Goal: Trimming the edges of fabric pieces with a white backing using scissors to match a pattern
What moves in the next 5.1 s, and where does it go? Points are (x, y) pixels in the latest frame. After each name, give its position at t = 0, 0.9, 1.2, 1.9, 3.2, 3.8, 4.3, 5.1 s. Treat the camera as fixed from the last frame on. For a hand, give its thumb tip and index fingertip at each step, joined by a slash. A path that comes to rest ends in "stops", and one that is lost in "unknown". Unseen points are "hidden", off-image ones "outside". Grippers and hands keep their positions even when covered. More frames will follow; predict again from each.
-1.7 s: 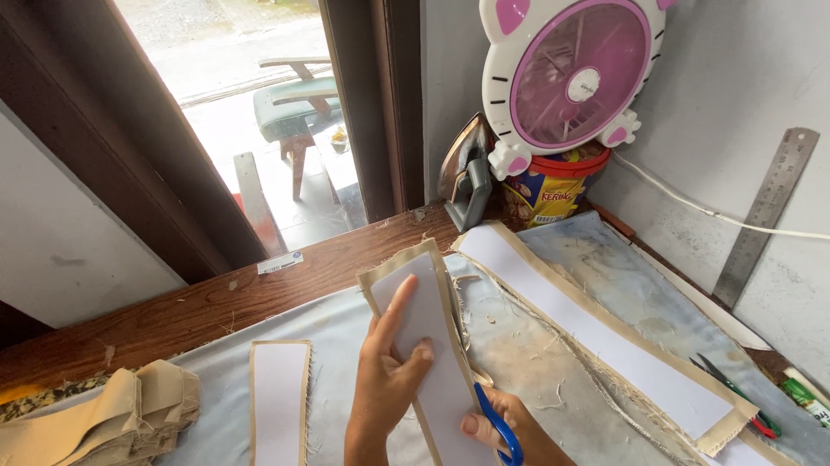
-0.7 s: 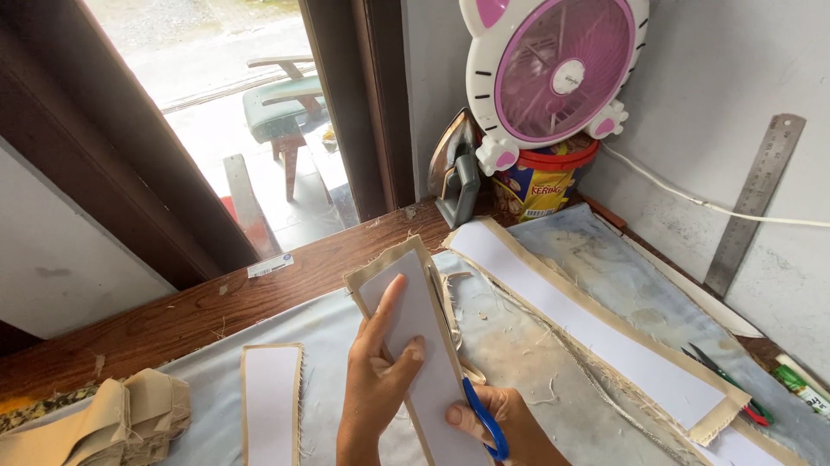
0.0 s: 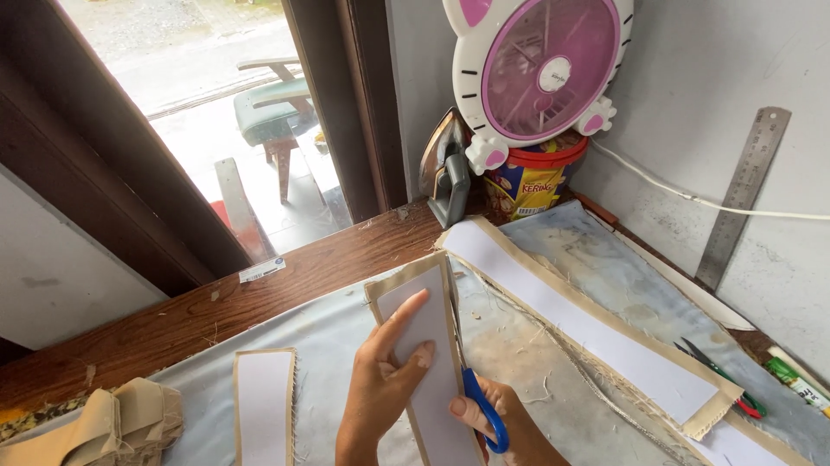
blue-handled scissors: (462, 355) (460, 353) (461, 353) (477, 339) (472, 336) (567, 309) (538, 304) (488, 332)
beige fabric strip with white backing: (428, 362) (427, 360) (427, 361) (440, 360) (429, 360) (471, 376) (427, 409) (331, 341)
left hand: (427, 346)/(425, 296) (426, 347)/(421, 293) (426, 347)/(421, 293) (443, 356)/(446, 303) (432, 351)/(438, 303) (463, 406)/(469, 408) (371, 419)/(382, 422) (372, 322)/(384, 322)
right hand: (450, 390)/(434, 377) (444, 396)/(433, 389) (445, 397)/(433, 388) (459, 379)/(444, 368) (457, 382)/(461, 407) (529, 330)/(526, 348) (515, 334)/(499, 345) (457, 404)/(454, 385)

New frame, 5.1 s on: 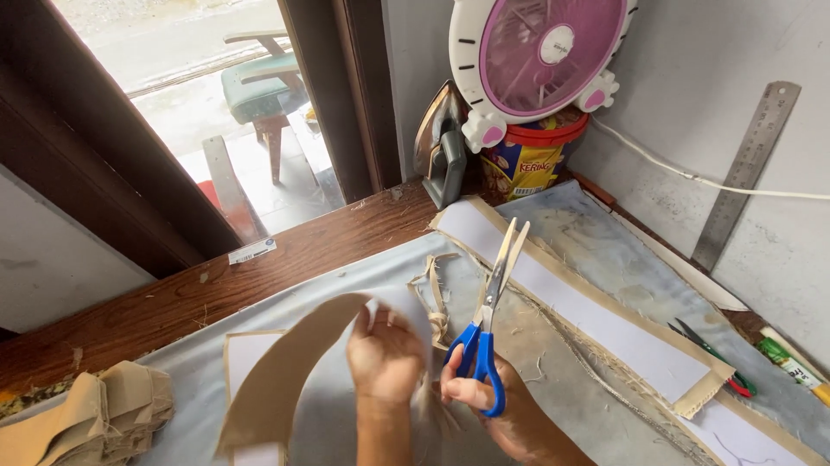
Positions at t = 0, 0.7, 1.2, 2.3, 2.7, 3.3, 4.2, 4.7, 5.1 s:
blue-handled scissors: (485, 315) (467, 322) (424, 359) (433, 356) (431, 356) (428, 360) (440, 349) (438, 349) (446, 341)
beige fabric strip with white backing: (324, 324) (357, 304) (300, 304) (305, 302) (300, 302) (292, 305) (312, 302) (310, 302) (327, 302)
left hand: (366, 305)/(378, 305) (387, 294)/(400, 292) (340, 305)/(325, 284) (342, 297)/(365, 287) (333, 300)/(361, 288) (322, 301)/(341, 285) (355, 297)/(392, 301) (353, 297)/(387, 298) (381, 298)/(408, 299)
right hand: (452, 387)/(449, 368) (444, 385)/(440, 377) (421, 423)/(430, 410) (423, 407)/(433, 405) (423, 406)/(444, 413) (432, 412)/(466, 413) (424, 395)/(457, 402) (423, 396)/(451, 409) (432, 383)/(451, 398)

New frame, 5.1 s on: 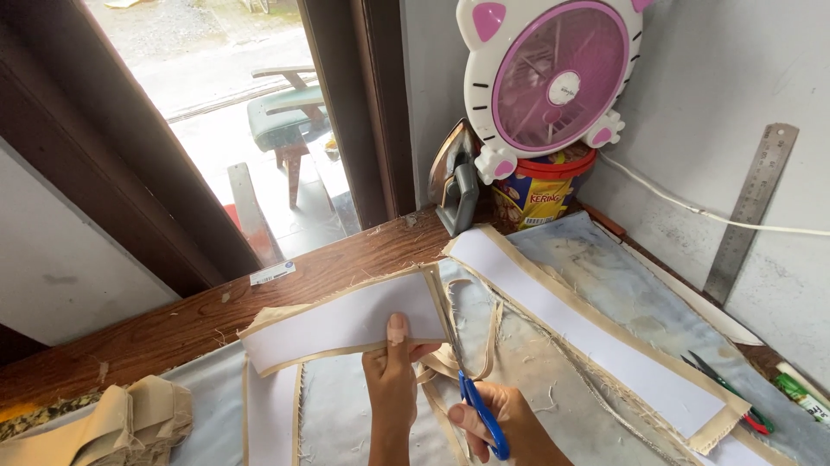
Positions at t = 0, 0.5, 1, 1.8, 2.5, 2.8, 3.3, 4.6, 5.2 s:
blue-handled scissors: (459, 364) (457, 362) (463, 359) (464, 359) (444, 393) (447, 392) (446, 390) (508, 323) (553, 368)
beige fabric strip with white backing: (348, 321) (344, 319) (353, 318) (355, 318) (267, 336) (278, 326) (280, 323) (359, 359) (282, 399)
left hand: (398, 318)/(424, 321) (395, 318)/(420, 321) (409, 318)/(428, 320) (412, 318)/(440, 334) (323, 322)/(353, 336) (338, 321)/(369, 332) (343, 319)/(363, 334) (415, 395)/(420, 403) unknown
right hand: (445, 405)/(464, 421) (443, 406)/(454, 423) (449, 400)/(466, 423) (449, 399)/(465, 421) (453, 451)/(471, 448) (454, 447)/(478, 449) (456, 447)/(484, 448) (502, 371)/(495, 377) (539, 414)/(545, 438)

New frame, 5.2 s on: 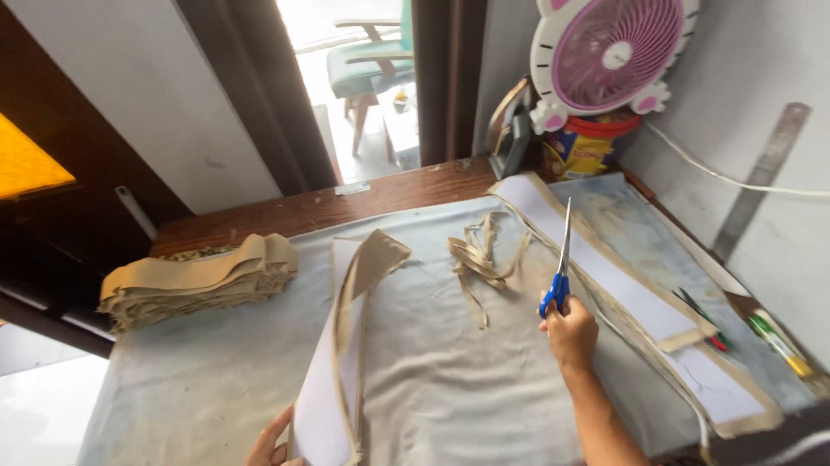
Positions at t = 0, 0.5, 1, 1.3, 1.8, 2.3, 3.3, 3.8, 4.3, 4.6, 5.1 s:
blue-handled scissors: (562, 267) (584, 322) (578, 326) (579, 324) (578, 324) (573, 321) (635, 321) (633, 320) (629, 317) (624, 318) (631, 323)
beige fabric strip with white backing: (394, 213) (351, 196) (339, 366) (343, 370) (380, 243) (343, 340) (343, 329) stops
bunch of long beige fabric trimmings: (482, 261) (482, 261) (482, 261) (482, 261) (482, 261) (482, 261) (497, 274) hidden hidden hidden hidden
right hand: (545, 296)/(546, 314) (571, 360)/(570, 368) (569, 360)/(567, 366) (568, 362)/(566, 364) (574, 365)/(569, 361) (568, 362)/(565, 362) (627, 367)/(624, 359) (624, 363)/(618, 368) (623, 361)/(619, 355) (620, 365)/(615, 357) (617, 361)/(614, 363)

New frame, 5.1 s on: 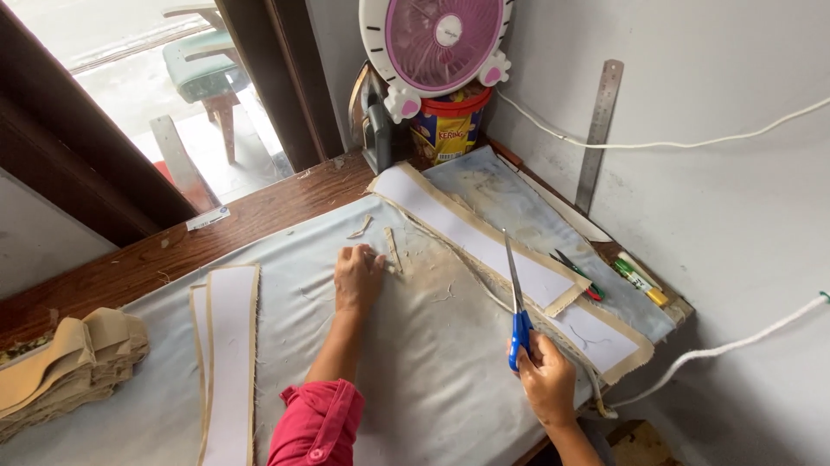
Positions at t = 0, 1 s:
few small beige fabric scraps: (381, 252) (418, 279)
left hand: (381, 258)/(369, 251) (415, 292)/(413, 297)
right hand: (512, 344)/(510, 344) (518, 337)/(527, 318)

